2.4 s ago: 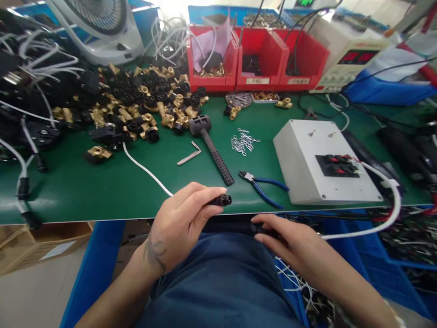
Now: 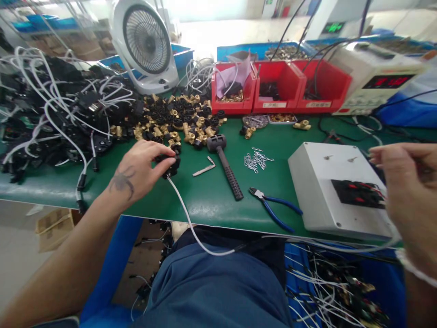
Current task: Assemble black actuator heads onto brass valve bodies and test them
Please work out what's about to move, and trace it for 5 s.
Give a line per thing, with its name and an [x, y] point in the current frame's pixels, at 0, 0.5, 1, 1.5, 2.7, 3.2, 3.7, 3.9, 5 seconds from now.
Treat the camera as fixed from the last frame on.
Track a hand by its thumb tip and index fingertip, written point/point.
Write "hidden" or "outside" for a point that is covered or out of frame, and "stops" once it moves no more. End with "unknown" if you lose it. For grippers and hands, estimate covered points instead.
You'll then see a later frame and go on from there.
black actuator head with white cable: [167, 164] [212, 176] [212, 176] [212, 176] [215, 176] [204, 174] [230, 185] [235, 191] [248, 194]
brass valve body with black collar: hidden hidden [213, 208] [237, 219] [249, 231] [235, 224] [231, 217] [233, 221] [241, 216]
left hand: [176, 159]/[176, 157] [160, 152]/[153, 150] [216, 214]/[217, 202] [256, 247]/[248, 207] [227, 187]/[219, 166] [194, 156]/[209, 162] [220, 186]/[226, 158] [226, 192]/[233, 165] [248, 232]/[239, 178]
right hand: [386, 151]/[372, 149] [250, 229]/[243, 235] [226, 242]/[230, 199] [243, 229]/[232, 212] [251, 241]/[244, 217] [235, 239]/[232, 213] [241, 224]/[230, 205] [246, 225]/[234, 209] [253, 219]/[258, 192]

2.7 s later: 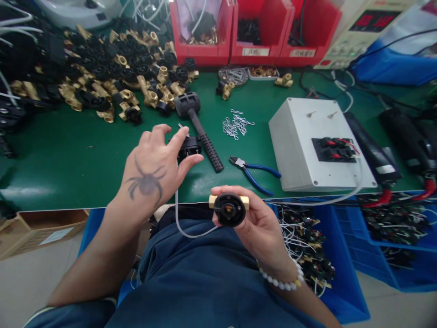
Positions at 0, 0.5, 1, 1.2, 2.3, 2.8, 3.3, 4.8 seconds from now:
black actuator head with white cable: [188, 147] [173, 144] [205, 154] [211, 160] [227, 162] [236, 171] [212, 167] [213, 167]
brass valve body with black collar: [229, 209] [213, 202] [208, 196] [211, 200] [222, 193] [236, 204] [214, 186] [211, 191]
left hand: [204, 157]/[192, 132] [149, 116]/[175, 127] [188, 155]/[195, 116] [197, 163]/[206, 125] [229, 205]/[214, 142] [246, 216]/[229, 162] [220, 194]/[206, 157] [225, 200]/[209, 156]
right hand: [232, 215]/[223, 190] [215, 215]/[210, 186] [220, 199]/[208, 177] [227, 200]/[212, 182] [234, 190]/[238, 159] [275, 156]/[242, 150] [237, 137]/[241, 133] [225, 164]/[222, 161]

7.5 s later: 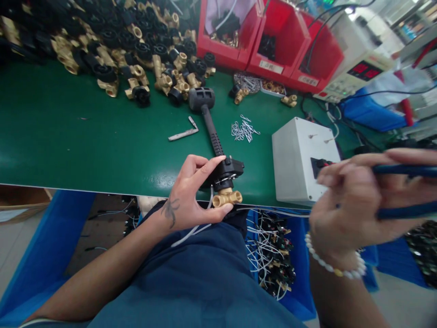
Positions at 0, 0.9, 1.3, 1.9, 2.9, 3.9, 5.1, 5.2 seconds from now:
black actuator head with white cable: [225, 169] [221, 169] [205, 162] [202, 160] [204, 161] [206, 163] [209, 163] [204, 165]
brass valve body with black collar: [227, 195] [224, 194] [209, 187] [208, 184] [208, 187] [210, 188] [212, 188] [208, 191]
black rubber mallet: [208, 118] [208, 118] [208, 118] hidden [344, 133] hidden [436, 163] [245, 182]
blue-handled cutting pliers: [389, 187] [255, 183] [250, 181] [239, 175] stops
small wire retaining clip: [224, 180] [211, 176] [205, 174] [204, 171] [205, 172] [207, 173] stops
left hand: [227, 200]/[226, 157] [223, 200]/[224, 158] [209, 190]/[202, 147] [211, 189]/[203, 147] [210, 191]/[205, 149] [210, 192]/[206, 150] [214, 192]/[209, 150] [214, 193]/[211, 150]
right hand: [274, 176]/[268, 156] [256, 187]/[249, 180] [230, 158]/[241, 147] [332, 133]/[279, 134] [333, 189]/[307, 218] unknown

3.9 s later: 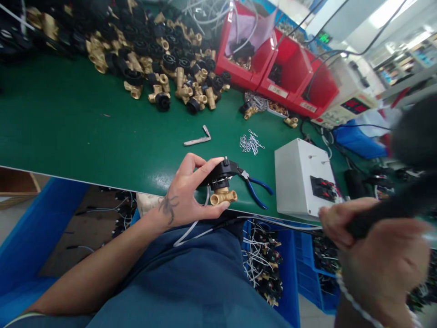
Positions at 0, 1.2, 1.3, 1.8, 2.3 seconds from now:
black rubber mallet: hidden [423, 192] [262, 192] [312, 183] hidden

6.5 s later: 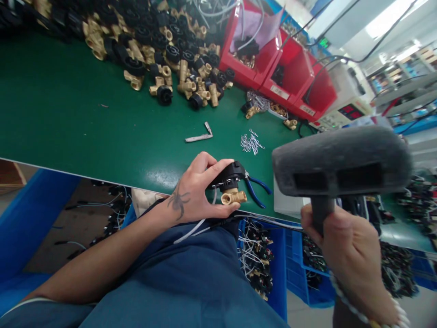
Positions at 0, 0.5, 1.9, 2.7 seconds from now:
black actuator head with white cable: [229, 173] [225, 172] [265, 182] [257, 182]
brass valve body with black collar: [233, 195] [228, 195] [261, 215] [256, 213]
black rubber mallet: [328, 182] [271, 138] [224, 134] [224, 134]
small wire retaining clip: [229, 183] [225, 182] [259, 200] [254, 200]
left hand: [234, 200]/[234, 163] [229, 201]/[228, 163] [267, 227]/[265, 197] [261, 185]/[251, 179]
right hand: [319, 206]/[302, 230] [274, 173]/[266, 173] [275, 192]/[266, 165] [266, 195]/[260, 166]

